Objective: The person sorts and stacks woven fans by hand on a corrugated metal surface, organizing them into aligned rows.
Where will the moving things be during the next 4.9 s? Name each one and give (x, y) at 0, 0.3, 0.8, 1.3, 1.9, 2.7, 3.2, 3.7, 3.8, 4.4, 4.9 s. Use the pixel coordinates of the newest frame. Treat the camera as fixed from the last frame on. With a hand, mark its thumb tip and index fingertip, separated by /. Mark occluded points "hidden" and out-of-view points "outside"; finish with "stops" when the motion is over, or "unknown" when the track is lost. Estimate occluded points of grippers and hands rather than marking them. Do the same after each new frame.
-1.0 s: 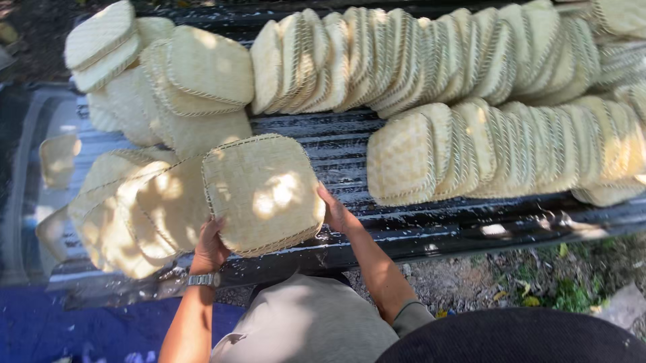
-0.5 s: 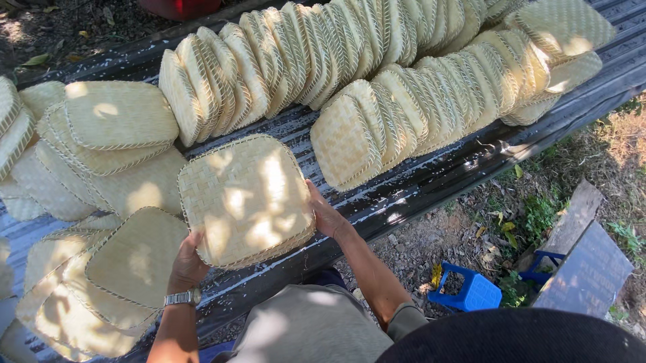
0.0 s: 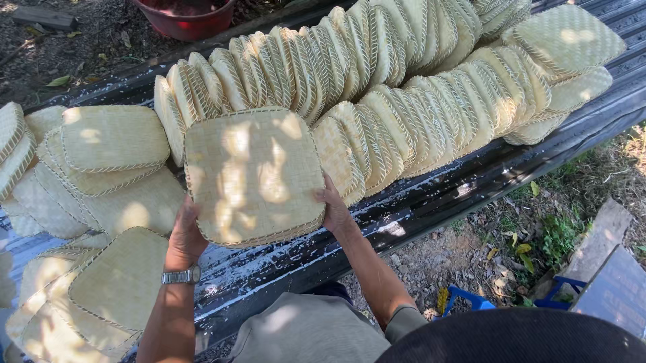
stack of square woven fans: (254, 176) (327, 126) (459, 45) outside (498, 9) (503, 7) hidden hidden hidden hidden hidden
bunch of square woven fans: (109, 290) (109, 290) (109, 290) (109, 290) (109, 290) (109, 290) (109, 290) (109, 290) (109, 290) (164, 266) (187, 273)
left hand: (192, 204)/(204, 184) (258, 141)/(272, 125) (301, 144)/(306, 137) (188, 286)/(187, 287) (203, 275)/(207, 281) (210, 292)/(212, 293) (202, 305)/(206, 307) (147, 307)/(123, 331) (126, 306)/(104, 329) (64, 326)/(77, 318) (125, 326)/(137, 313)
right hand: (317, 195)/(312, 166) (379, 163)/(372, 139) (479, 96)/(490, 84) (517, 29)/(525, 38) (510, 29)/(520, 46) (471, 33)/(485, 27) (349, 60)/(354, 48) (242, 204)/(219, 197) (216, 205)/(224, 198) (182, 240)/(191, 229) (183, 246)/(192, 214)

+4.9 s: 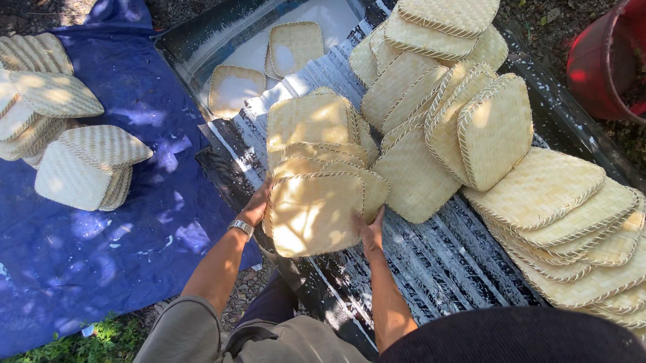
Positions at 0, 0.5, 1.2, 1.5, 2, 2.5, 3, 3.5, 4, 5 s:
bunch of square woven fans: (320, 207) (354, 239) (470, 311) (469, 312) (442, 298) (450, 309) (450, 299) (445, 296) (439, 305) (443, 312)
left hand: (272, 177)/(279, 174) (327, 231)/(330, 205) (449, 273)/(443, 246) (425, 265)/(441, 257) (416, 270)/(404, 240) (400, 275)/(408, 248) (399, 273)/(405, 250) (394, 274)/(402, 246) (398, 263)/(402, 243) (391, 265)/(390, 229)
right hand: (354, 215)/(382, 203) (383, 223)/(375, 206) (444, 293)/(443, 270) (446, 301)/(464, 291) (445, 259)/(424, 240) (429, 255)/(441, 241) (438, 224)/(470, 215) (448, 232)/(463, 225) (436, 259)/(467, 243) (415, 256)/(417, 237)

